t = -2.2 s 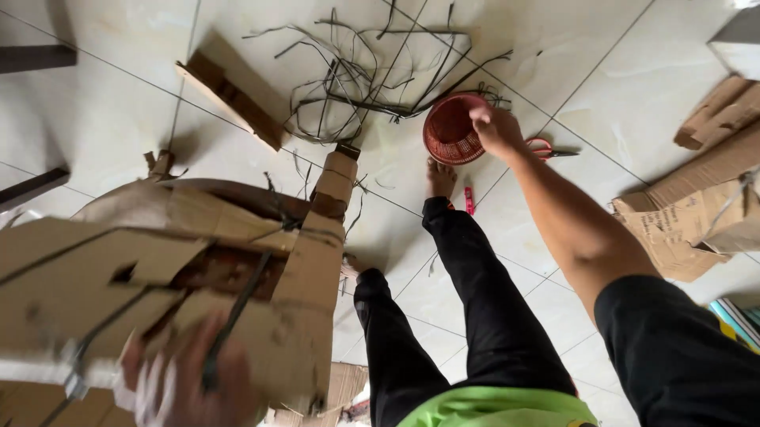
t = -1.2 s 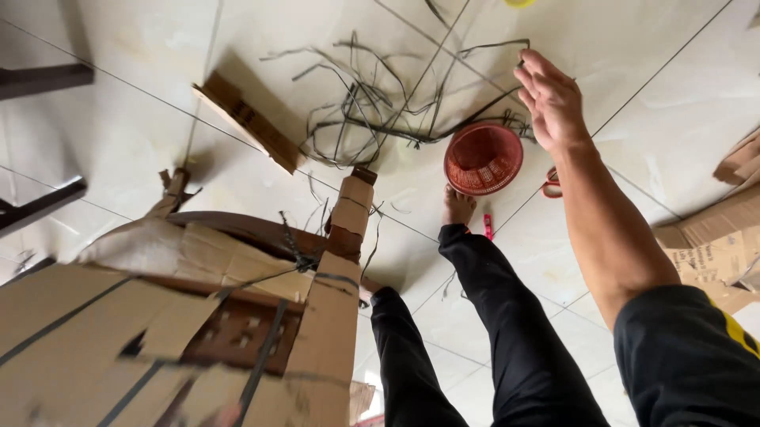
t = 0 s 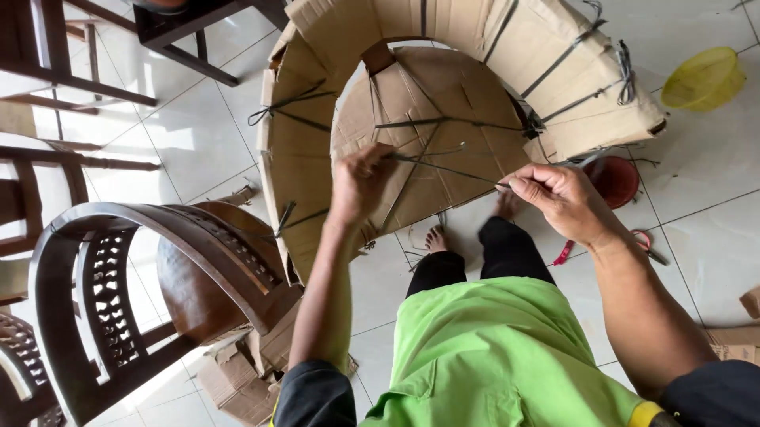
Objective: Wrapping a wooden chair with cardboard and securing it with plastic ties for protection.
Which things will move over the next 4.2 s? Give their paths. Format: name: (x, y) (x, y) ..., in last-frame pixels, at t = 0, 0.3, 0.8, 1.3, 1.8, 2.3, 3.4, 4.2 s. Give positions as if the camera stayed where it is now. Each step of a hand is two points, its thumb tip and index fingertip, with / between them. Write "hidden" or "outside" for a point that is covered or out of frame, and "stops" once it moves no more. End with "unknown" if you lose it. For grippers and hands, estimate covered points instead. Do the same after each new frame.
dark gray plastic tie: (445, 168) (405, 133) (340, 60) (430, 33) (437, 57) (417, 43) (372, 22) (394, 56)
left hand: (400, 162)/(402, 154) (322, 130)/(324, 133) (175, 19)/(176, 48) (264, 13)/(252, 5) (336, 44)/(307, 2) (336, 36)/(315, 28) (291, 63)/(265, 40) (364, 72)/(362, 24)
right hand: (513, 182)/(502, 186) (486, 134)/(483, 150) (492, 69)/(490, 86) (482, 37)/(475, 61) (465, 59)/(458, 80) (421, 53)/(410, 62) (434, 41)/(421, 50) (389, 40)/(370, 49)

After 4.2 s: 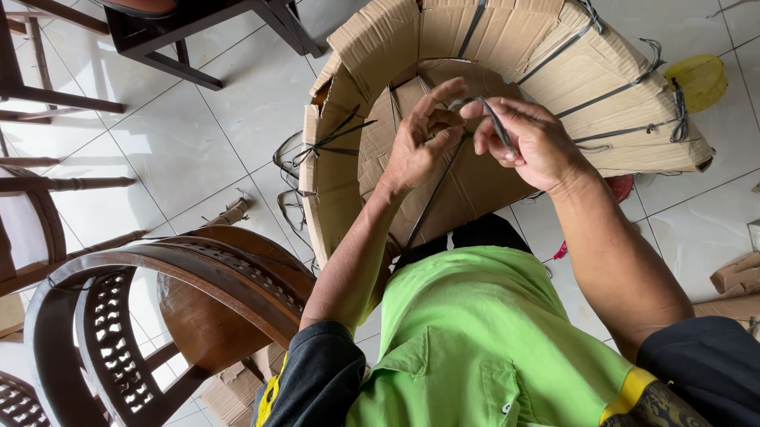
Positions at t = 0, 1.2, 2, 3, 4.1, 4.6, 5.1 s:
dark gray plastic tie: (487, 111) (414, 125) (439, 144) (434, 150) (513, 73) (422, 43) (393, 42)
left hand: (461, 131)/(461, 81) (175, 91)/(182, 79) (179, 105)/(182, 102) (164, 126)/(165, 120) (500, 70)/(508, 83) outside (321, 31)/(302, 35)
right hand: (496, 102)/(467, 106) (560, 162)/(562, 136) (694, 177)/(677, 184) (684, 164)/(663, 154) (493, 109)/(487, 121) (507, 75)/(502, 96) (445, 66)/(440, 83)

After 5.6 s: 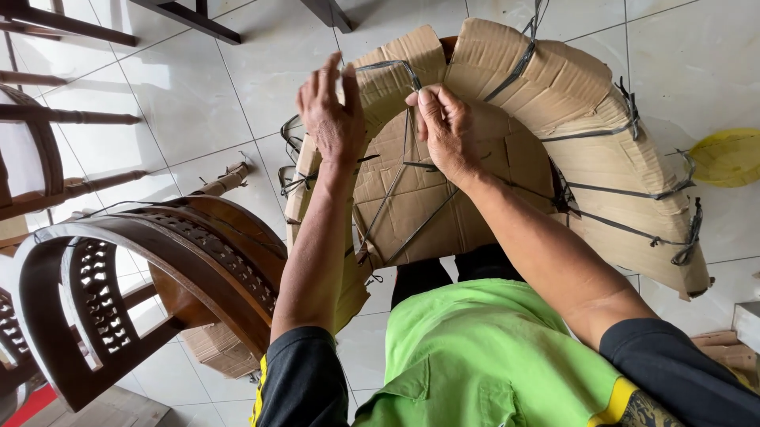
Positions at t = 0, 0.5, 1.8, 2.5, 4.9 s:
dark gray plastic tie: (401, 65) (385, 101) (374, 95) (362, 121) (361, 60)
left hand: (351, 69)/(340, 53) (389, 99)/(366, 51) (352, 54)/(362, 72) (363, 54)/(370, 75) (368, 60)/(375, 69)
right hand: (422, 93)/(409, 106) (400, 125)/(399, 138) (396, 129)/(395, 112) (379, 142)/(378, 139) unknown

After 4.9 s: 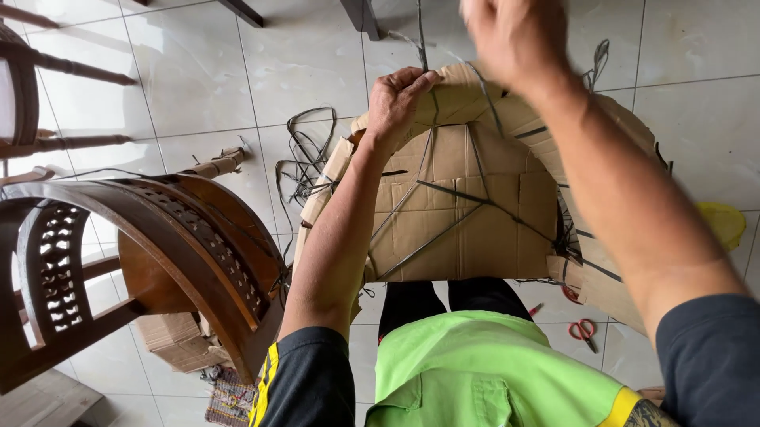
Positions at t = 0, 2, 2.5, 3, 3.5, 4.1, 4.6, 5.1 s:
dark gray plastic tie: (427, 74) (430, 86) (429, 84) (424, 81) (417, 86) (416, 87) (416, 90) (419, 98)
left hand: (435, 75)/(438, 86) (429, 72)/(439, 86) (428, 73)/(439, 86) (426, 85)/(436, 91) (408, 91)/(403, 85) (400, 85)/(385, 82) (382, 52)/(394, 65) (378, 45)/(383, 64)

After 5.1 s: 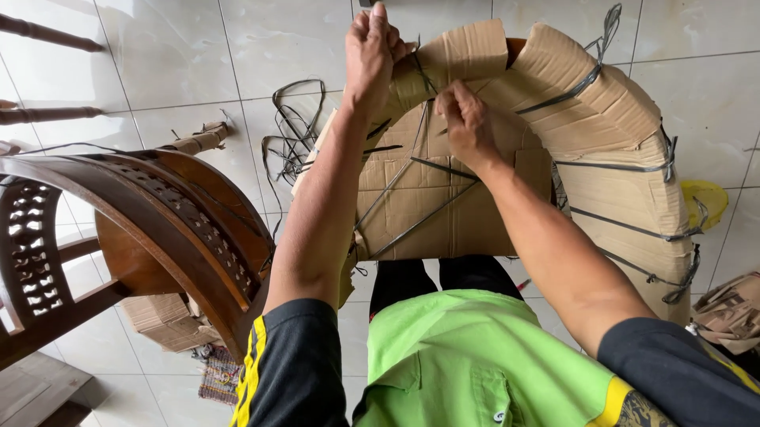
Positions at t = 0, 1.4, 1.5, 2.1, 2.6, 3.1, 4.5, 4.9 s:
dark gray plastic tie: (420, 68) (426, 44) (425, 42) (432, 52) (433, 46) (430, 47) (424, 53) (425, 53)
left hand: (377, 6)/(383, 29) (428, 39)/(422, 59) (431, 35)/(426, 56) (428, 41)/(422, 56) (431, 32)/(421, 50) (429, 34)/(427, 47) (415, 67)/(411, 28) (410, 60)/(416, 57)

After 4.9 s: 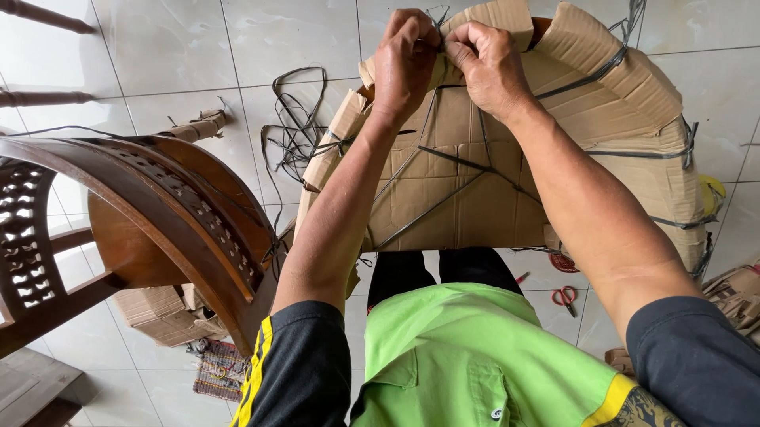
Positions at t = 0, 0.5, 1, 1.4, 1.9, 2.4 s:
cardboard-wrapped wooden chair: (477, 147) (477, 147) (477, 147) (477, 147) (490, 174) (496, 212)
dark gray plastic tie: (441, 42) (441, 43) (442, 53) (442, 53) (446, 88) hidden
left hand: (424, 48)/(433, 46) (409, 37)/(415, 44) (381, 60)/(354, 21) (334, 216)/(281, 185) (328, 219)/(305, 224) (339, 264)/(290, 254)
right hand: (446, 44)/(448, 54) (451, 33)/(468, 49) (525, 77)/(524, 72) (647, 176)/(712, 152) (643, 166)/(687, 175) (660, 231)/(708, 220)

